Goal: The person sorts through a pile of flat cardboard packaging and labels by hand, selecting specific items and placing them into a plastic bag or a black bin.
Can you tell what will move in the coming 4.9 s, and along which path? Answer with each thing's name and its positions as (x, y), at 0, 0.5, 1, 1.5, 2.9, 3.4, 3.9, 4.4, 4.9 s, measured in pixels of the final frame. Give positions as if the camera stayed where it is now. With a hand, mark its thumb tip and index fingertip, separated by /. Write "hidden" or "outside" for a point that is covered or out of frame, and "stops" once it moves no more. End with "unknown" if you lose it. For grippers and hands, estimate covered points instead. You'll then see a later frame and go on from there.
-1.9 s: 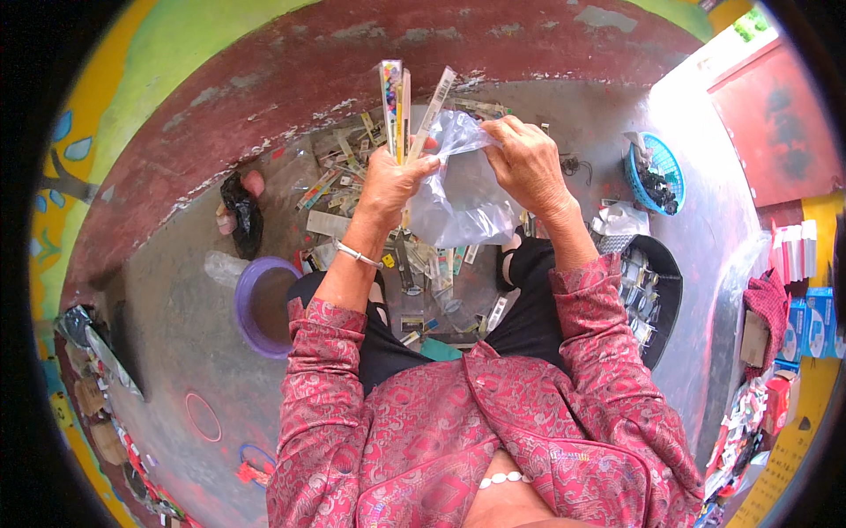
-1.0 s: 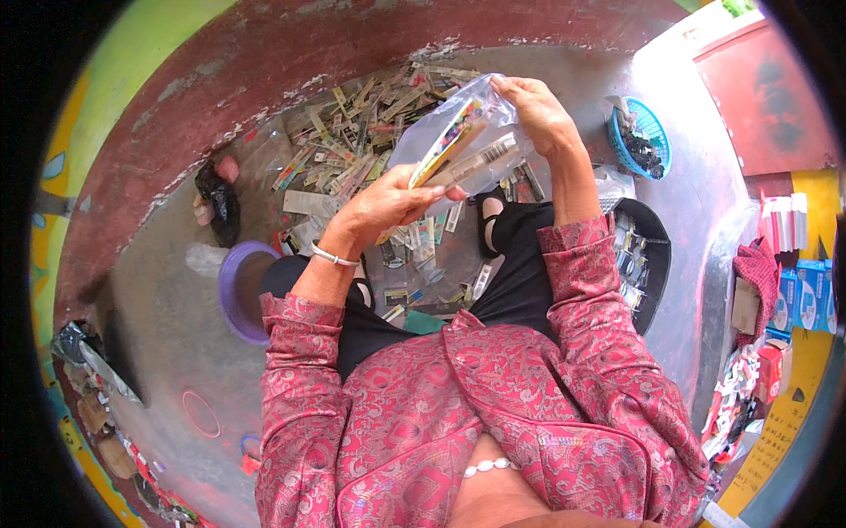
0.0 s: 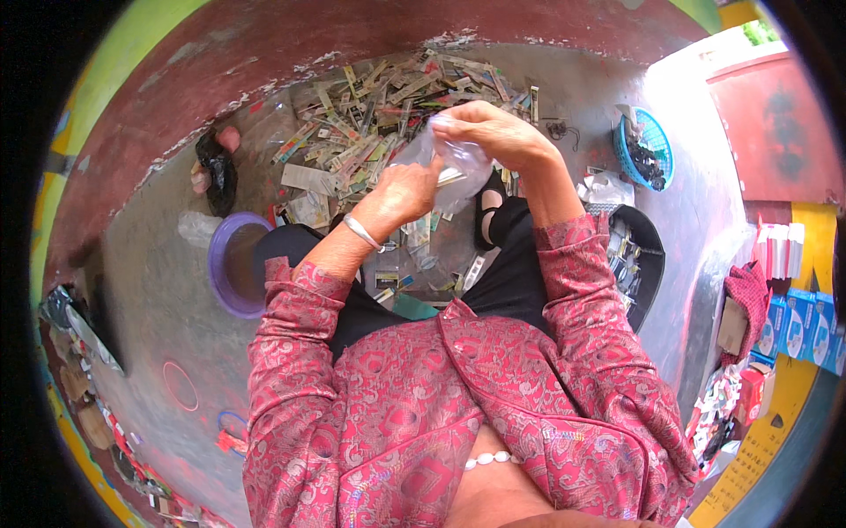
clear plastic bag: (447, 165) (444, 135) (460, 113) (457, 111) (443, 101) (451, 104) (460, 107) (456, 103) (437, 101)
bundle of narrow yellowish packaging strips: (447, 172) (432, 138) (423, 135) (413, 131) (417, 94) (436, 100) (444, 92) (432, 91) (438, 109)
left hand: (429, 181)/(424, 170) (423, 155)/(403, 141) (419, 151)/(402, 144) (430, 144)/(417, 137) (374, 87)/(370, 86) (405, 89)/(394, 97) (411, 82)/(416, 90) (423, 99)/(417, 87) (417, 102)/(411, 93)
right hand: (441, 124)/(446, 143) (452, 114)/(453, 81) (438, 149)/(418, 112) (443, 132)/(428, 114) (475, 95)/(464, 88) (477, 97)/(474, 90) (486, 101)/(489, 88) (483, 101)/(487, 91) (477, 106)/(476, 85)

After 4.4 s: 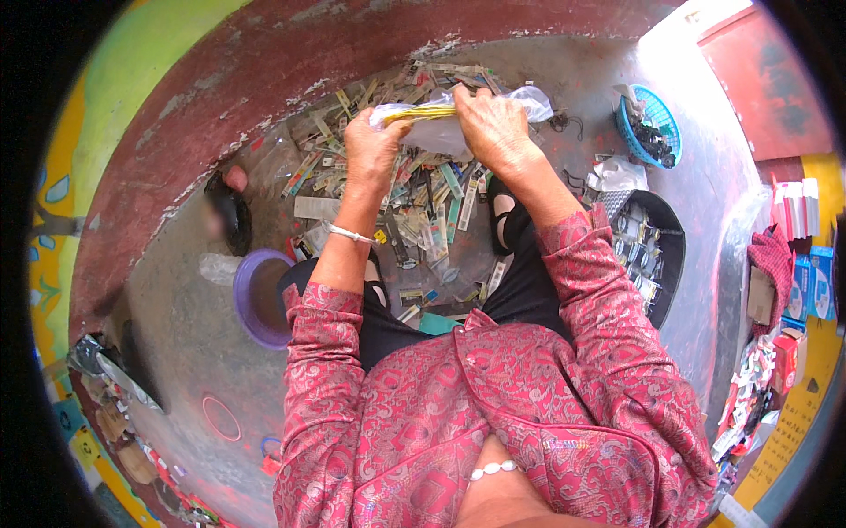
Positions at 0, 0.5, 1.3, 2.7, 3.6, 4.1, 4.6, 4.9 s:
clear plastic bag: (447, 121) (428, 122) (445, 119) (457, 127) (420, 157) (407, 127) (397, 124) (409, 106)
bundle of narrow yellowish packaging strips: (420, 114) (430, 130) (430, 145) (419, 147) hidden hidden (384, 140) (388, 128)
left hand: (413, 124)/(405, 112) (407, 127)/(400, 118) (366, 118)/(358, 119) (375, 112)/(382, 95) (399, 102)/(415, 112) (379, 88)/(393, 88) (473, 107)/(458, 83) (489, 128)/(468, 79)
right hand: (474, 114)/(476, 103) (469, 120)/(464, 98) (522, 78)/(508, 63) (540, 102)/(534, 94) (430, 155)/(421, 155) (410, 158)/(408, 131) (420, 147)/(429, 109) (437, 117)/(444, 86)

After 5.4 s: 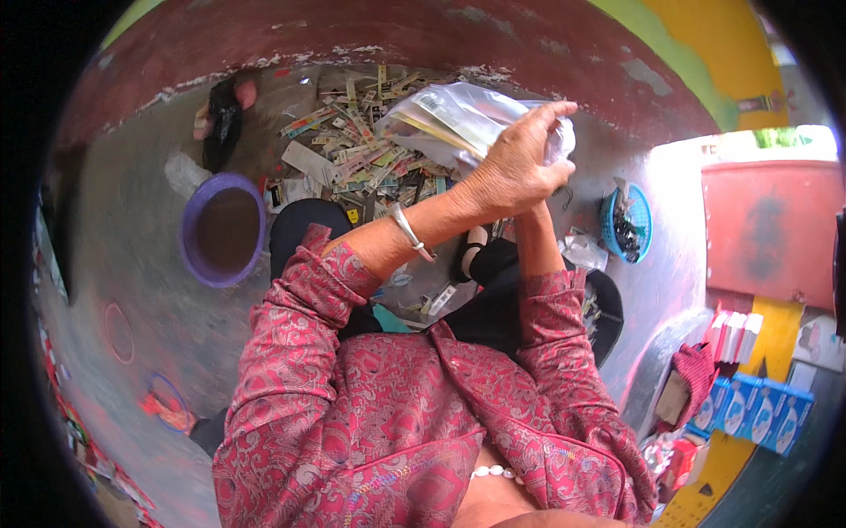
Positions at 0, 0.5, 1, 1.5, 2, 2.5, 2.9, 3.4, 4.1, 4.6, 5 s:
clear plastic bag: (463, 125) (471, 120) (474, 113) (462, 113) (468, 124) (482, 152) (483, 126) (484, 124) (550, 137) (577, 138) (576, 143)
bundle of narrow yellowish packaging strips: (443, 129) (470, 129) (454, 128) (469, 117) (525, 110) (488, 112) (533, 108) (471, 135) (558, 138) (569, 117) (559, 123)
left hand: (563, 164)/(566, 107) (483, 72)/(501, 50) (445, 83)/(483, 56) (410, 74)/(439, 56) (451, 95)/(460, 64) (482, 85)/(493, 96) (471, 97)/(481, 84) (447, 78)/(443, 82) (577, 239)/(640, 237) (480, 127)/(500, 88) (494, 147)/(482, 147)
right hand: (482, 141)/(487, 120) (459, 146)/(447, 124) (459, 137)/(465, 116) (472, 139)/(473, 126) (495, 123)/(490, 125) (471, 136)/(478, 130) (501, 120)/(503, 117) (487, 146)/(491, 140) (552, 131)/(549, 118) (572, 117)/(573, 107) (604, 126)/(607, 117)

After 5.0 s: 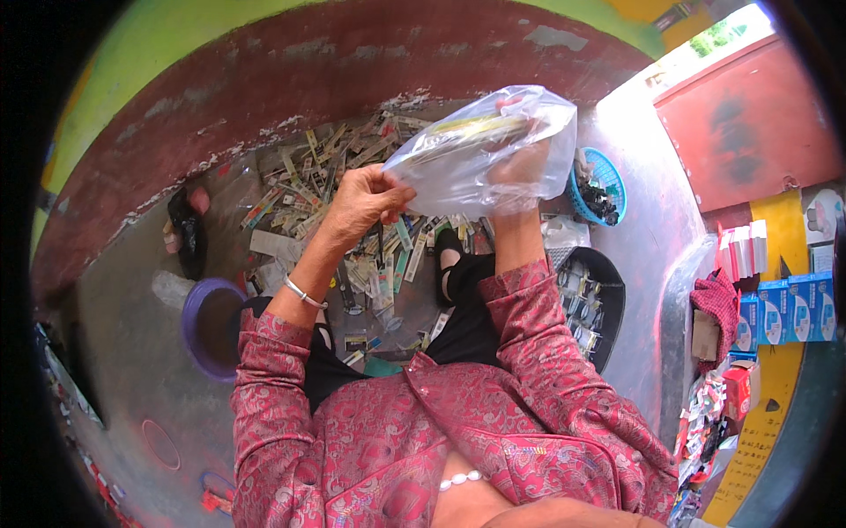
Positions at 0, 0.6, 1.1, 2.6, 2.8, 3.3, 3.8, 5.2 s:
clear plastic bag: (486, 152) (449, 163) (444, 160) (441, 167) (407, 159) (372, 147) (398, 157) (524, 205)
bundle of narrow yellowish packaging strips: (463, 140) (450, 133) (417, 139) hidden (445, 174) (364, 166) (386, 188) (528, 223)
left hand: (409, 189)/(400, 192) (396, 128)/(392, 119) (371, 130)/(379, 112) (381, 146)/(360, 106) (376, 150)/(403, 142) (341, 138)/(361, 126) (340, 128)/(364, 131) (373, 193)/(379, 191)
right hand: (510, 122)/(511, 111) (431, 131)/(431, 129) (405, 148)/(413, 131) (413, 171)/(413, 140) (385, 171)/(389, 149) (416, 162)/(415, 138) (445, 136)/(452, 123) (540, 202)/(542, 206)

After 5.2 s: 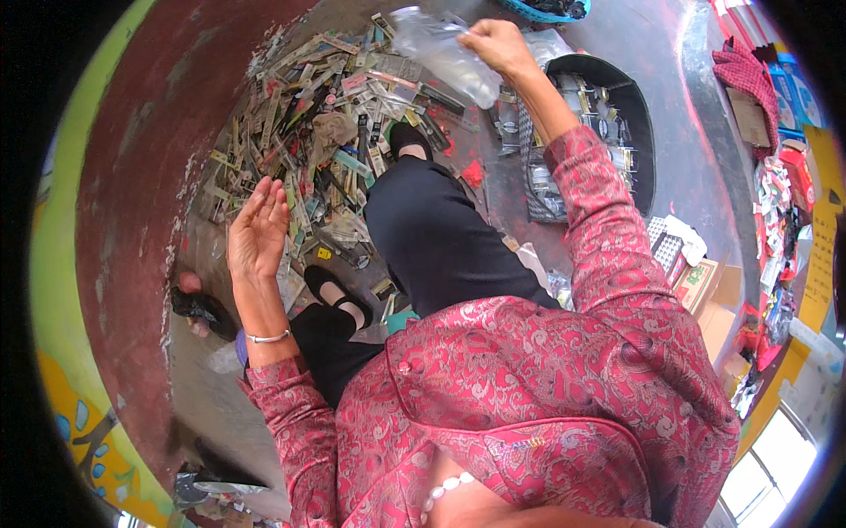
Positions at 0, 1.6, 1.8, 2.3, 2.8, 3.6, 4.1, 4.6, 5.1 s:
clear plastic bag: (447, 55) (484, 122) (468, 113) stops
bundle of narrow yellowish packaging strips: (463, 73) (490, 126) (483, 122) hidden hidden hidden hidden hidden hidden
crumpled beige rag: (334, 129) (334, 129) (334, 129) (334, 129) (334, 125) (362, 45) (384, 103) hidden hidden
left hand: (257, 193)/(268, 178) (306, 215)/(307, 200) (299, 218)/(302, 200) (369, 227)/(372, 233) (379, 282)/(372, 281) (343, 288)/(335, 264) (343, 289)/(335, 266) (333, 281)/(325, 259) (319, 284)/(312, 270)
right hand: (458, 41)/(467, 44) (493, 153)/(487, 138) (499, 129)/(495, 116) (500, 56)/(499, 67) (333, 117)/(316, 111) (346, 33)/(340, 37) (347, 96)/(338, 97) (321, 171)/(319, 164) (294, 175)/(281, 178)

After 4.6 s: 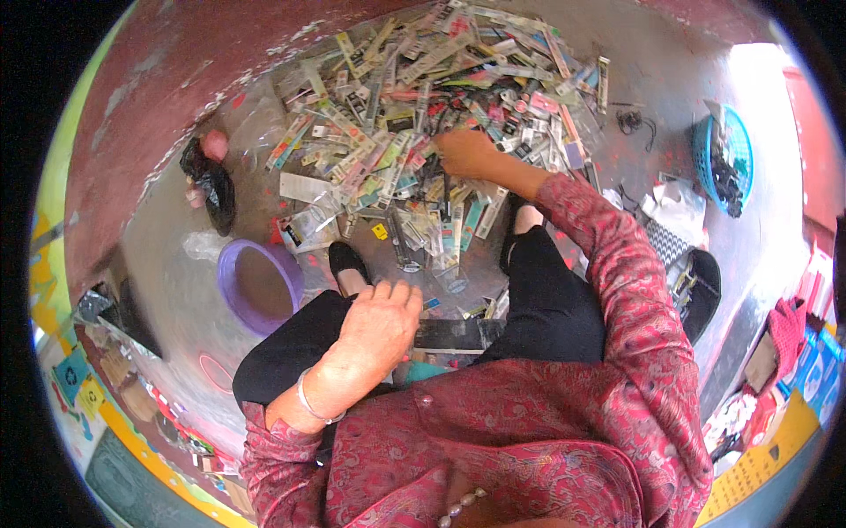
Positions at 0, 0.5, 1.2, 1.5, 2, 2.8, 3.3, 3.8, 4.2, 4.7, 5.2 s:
crumpled beige rag: hidden hidden hidden hidden (515, 160) (545, 178) (564, 190) (591, 195) (556, 249) (569, 274) (564, 217)
bunch of long black and clear packages: hidden hidden hidden hidden hidden (416, 111) (499, 123) (531, 111) (497, 195) (481, 266) (433, 177)
left hand: (407, 322)/(412, 292) (389, 314)/(390, 292) (391, 322)/(396, 294) (384, 321)/(386, 292) (385, 320)/(388, 288) (383, 322)/(382, 293) (408, 329)/(410, 305) (452, 262)/(433, 191) (426, 218)/(440, 184) (421, 231)/(498, 199) (382, 145)/(404, 135)
right hand: (447, 162)/(449, 150) (407, 130)/(390, 120) (378, 152)/(359, 140) (425, 168)/(410, 160) (471, 132)/(472, 118) (436, 135)/(438, 126) (526, 172)/(529, 157) (528, 196)/(526, 178) (472, 280)/(466, 242) (478, 332)/(467, 280) (531, 212)/(526, 203)

